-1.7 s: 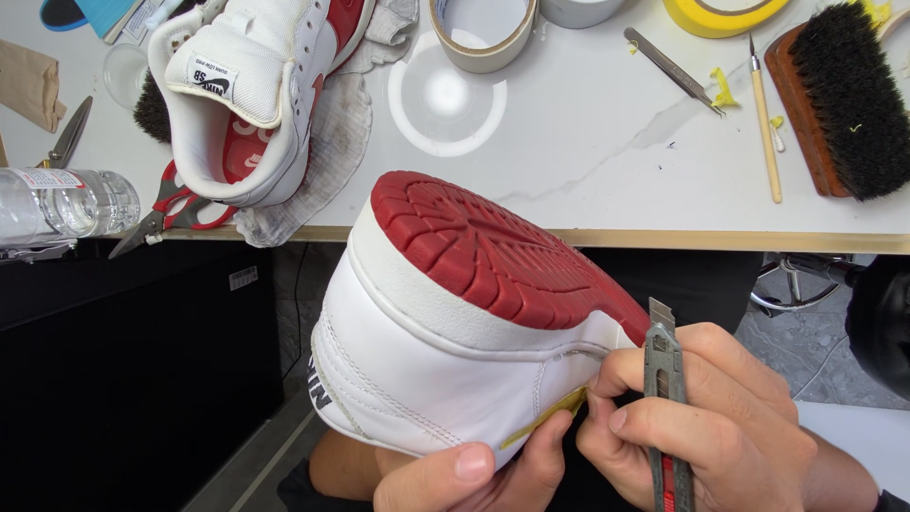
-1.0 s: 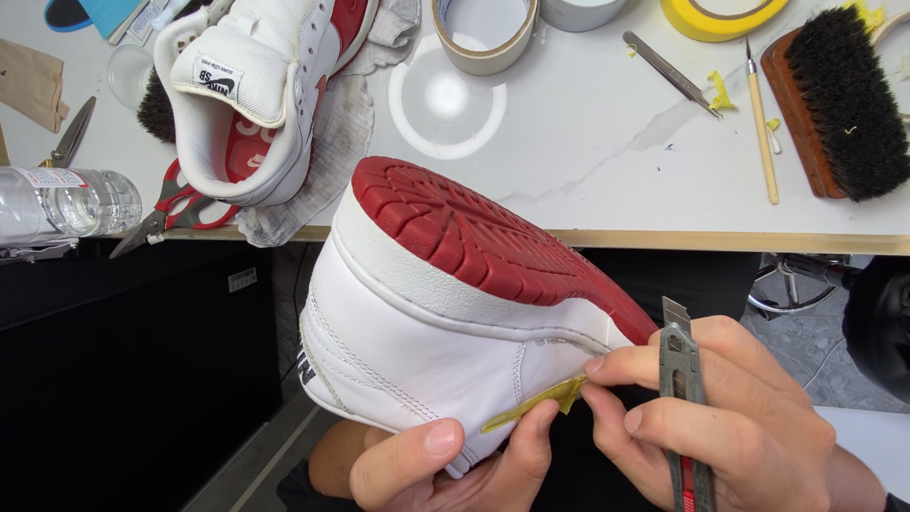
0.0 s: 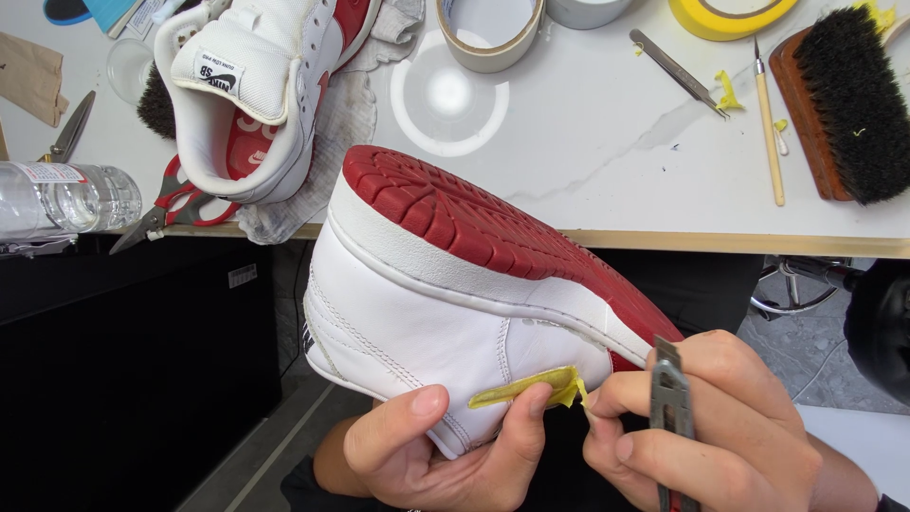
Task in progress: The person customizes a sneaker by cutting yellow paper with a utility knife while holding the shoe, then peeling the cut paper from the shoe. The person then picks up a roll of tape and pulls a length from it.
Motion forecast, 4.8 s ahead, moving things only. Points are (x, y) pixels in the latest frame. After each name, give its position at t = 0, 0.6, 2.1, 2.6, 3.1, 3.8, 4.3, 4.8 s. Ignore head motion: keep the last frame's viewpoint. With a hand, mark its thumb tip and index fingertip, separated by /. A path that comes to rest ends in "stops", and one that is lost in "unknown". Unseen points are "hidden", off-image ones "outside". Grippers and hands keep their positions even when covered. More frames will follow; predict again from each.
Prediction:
white and red sneaker with yellow-taped swoosh: (462, 306) (471, 313) (475, 312) (502, 285) (520, 283) (532, 278) (539, 278) (523, 278)
gray and red utility knife: (671, 434) (691, 454) (690, 464) (698, 459) (661, 431) (652, 459) (665, 464) (827, 381)
thin strip of yellow masking tape: (574, 390) (585, 404) (585, 410) (585, 388) (585, 387) (561, 406) (578, 414) (714, 300)
left hand: (521, 372)/(490, 393) (466, 362)/(504, 417) (519, 401)/(508, 371) (535, 382)/(523, 379) (518, 373)/(459, 368) (515, 368)/(463, 354) (510, 363)/(460, 344) (472, 317)/(432, 282)
right hand: (573, 422)/(632, 432) (589, 417)/(654, 452) (569, 424)/(627, 460) (581, 418)/(643, 451) (569, 374)/(631, 412) (560, 426)/(622, 451) (567, 429)/(631, 457) (707, 346)/(791, 330)

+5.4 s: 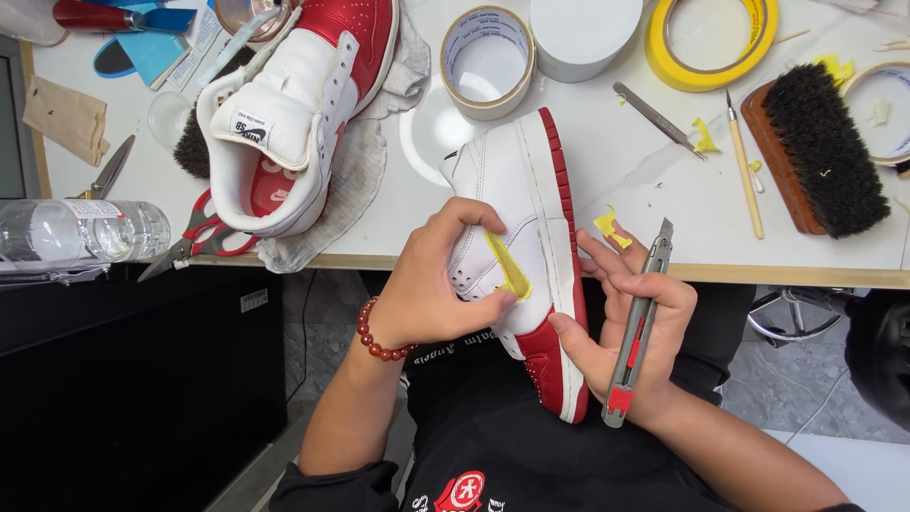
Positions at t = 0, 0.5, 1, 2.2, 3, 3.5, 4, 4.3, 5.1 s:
white and red sneaker with yellow-taped swoosh: (526, 263) (525, 256) (530, 252) (536, 246) (526, 254) stops
gray and red utility knife: (638, 327) (642, 312) (642, 312) (646, 319) (639, 324) (643, 312) stops
left hand: (503, 292)/(498, 228) (488, 279)/(499, 221) (501, 288)/(506, 220) (500, 283)/(496, 212) (497, 293)/(501, 165) (496, 294)/(493, 269) (500, 299)/(497, 283) (500, 291)/(490, 282) (498, 284)/(482, 222)

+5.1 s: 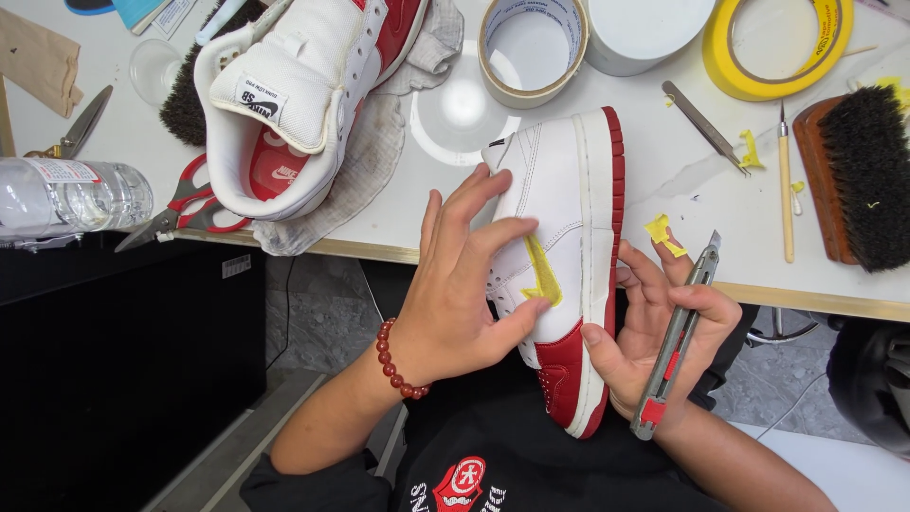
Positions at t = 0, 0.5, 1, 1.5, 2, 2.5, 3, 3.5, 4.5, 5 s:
white and red sneaker with yellow-taped swoosh: (563, 267) (561, 270) (568, 279) (563, 303) (572, 326) (582, 323) (604, 336) (628, 322) (596, 350) (605, 368)
gray and red utility knife: (675, 338) (677, 338) (675, 349) (671, 364) (677, 371) (679, 376) (722, 385) (788, 389) (741, 392) (742, 410)
thin strip of yellow masking tape: (663, 235) (665, 234) (675, 242) (674, 253) (683, 265) (679, 269) (706, 254) (764, 264) (728, 256) (737, 268)
left hand: (530, 299)/(525, 235) (516, 285)/(509, 192) (524, 295)/(522, 166) (535, 249)/(511, 152) (522, 239)/(501, 145) (532, 252)/(520, 162) (539, 264)/(526, 193) (542, 293)/(529, 217) (546, 349)/(537, 247) (557, 390)/(565, 269)
right hand: (584, 322)/(674, 293) (584, 323)/(676, 295) (578, 333)/(679, 307) (575, 343)/(673, 319) (583, 348)/(678, 326) (586, 356)/(683, 332) (622, 360)/(727, 327) (646, 391)/(782, 361) (639, 369)/(742, 341) (636, 372)/(748, 349)

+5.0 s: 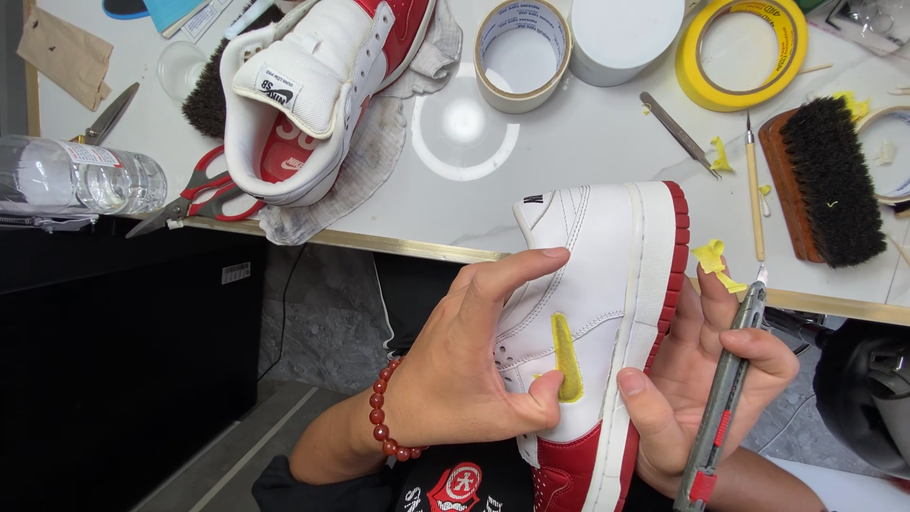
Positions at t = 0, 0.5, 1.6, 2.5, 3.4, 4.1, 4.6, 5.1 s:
white and red sneaker with yellow-taped swoosh: (590, 348) (578, 345) (558, 331) (525, 256) stops
gray and red utility knife: (724, 398) (709, 405) (680, 349) (744, 374) (848, 328) outside outside (858, 345)
thin strip of yellow masking tape: (715, 263) (717, 275) (666, 240) (687, 337) hidden hidden hidden hidden
metal tweezers: (678, 132) (678, 132) (678, 132) (678, 132) (678, 132) (681, 171) (683, 199) (724, 206)
left hand: (548, 381)/(554, 259) (540, 334)/(524, 241) (525, 328)/(533, 216) (668, 381)/(703, 341) (738, 316)/(735, 314) (730, 163)/(724, 169) (756, 155)/(766, 159) (773, 172)/(773, 162)
right hand: (624, 367)/(727, 338) (605, 368)/(717, 350) (606, 329)/(682, 289) (677, 332)/(712, 319) (833, 270)/(833, 267) outside outside (805, 285)/(896, 300)

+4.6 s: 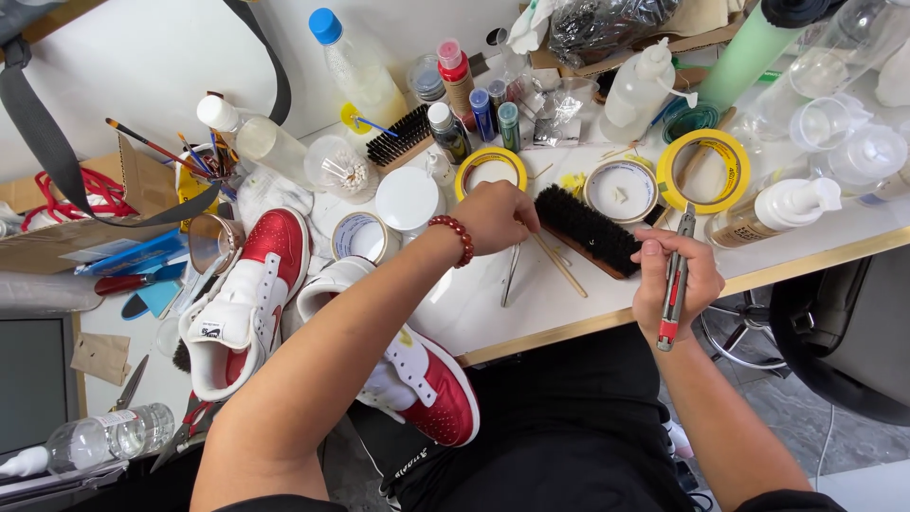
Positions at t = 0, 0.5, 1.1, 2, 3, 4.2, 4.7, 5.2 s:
gray and red utility knife: (675, 279) (592, 319) (572, 323) (624, 276) (730, 307) (525, 279) (504, 296) (489, 301)
metal tweezers: (509, 274) (528, 268) (513, 287) (544, 276) (683, 269) (479, 259) (459, 264) (462, 262)
crumpled yellow tape scrap: hidden hidden (520, 269) (509, 305) hidden hidden hidden hidden
left hand: (518, 233)/(530, 232) (525, 240)/(526, 233) (493, 280)/(506, 262) (514, 323)/(516, 319) (544, 158)/(541, 157) unknown
right hand: (652, 239)/(662, 236) (547, 298)/(585, 284) (523, 304)/(539, 290) (565, 261)/(586, 241) (681, 265)/(723, 263) (512, 261)/(512, 257) (486, 277)/(488, 271) (483, 286)/(472, 278)

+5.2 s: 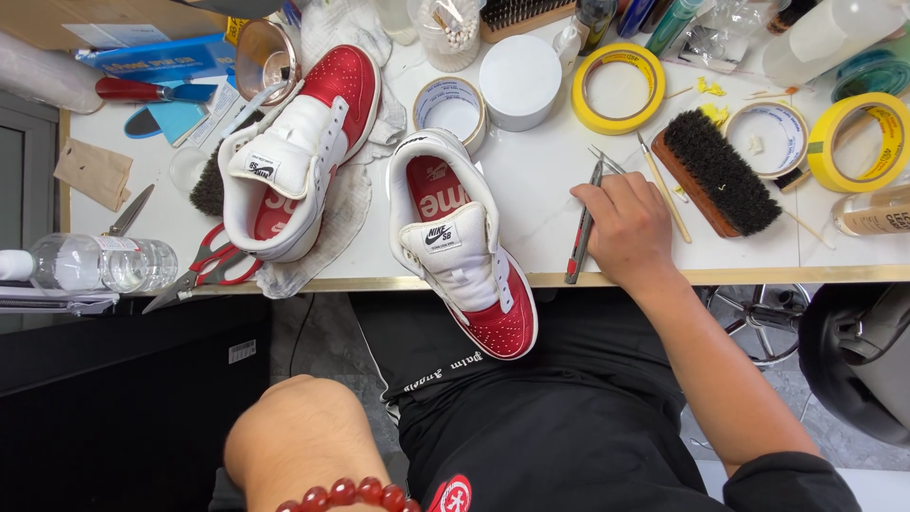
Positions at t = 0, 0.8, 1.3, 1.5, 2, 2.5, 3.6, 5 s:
white and red sneaker with yellow-taped swoosh: (458, 245) (458, 245) (458, 245) (475, 249) (438, 246) (439, 237) (432, 243) (445, 224)
gray and red utility knife: (584, 223) (580, 216) (584, 204) stops
right hand: (584, 205)/(578, 192) (596, 200)/(572, 184) (560, 267)/(561, 249) (533, 322)/(542, 278) (506, 331)/(509, 277) (518, 321)/(515, 276) (506, 338)/(507, 276) (515, 334)/(515, 261)

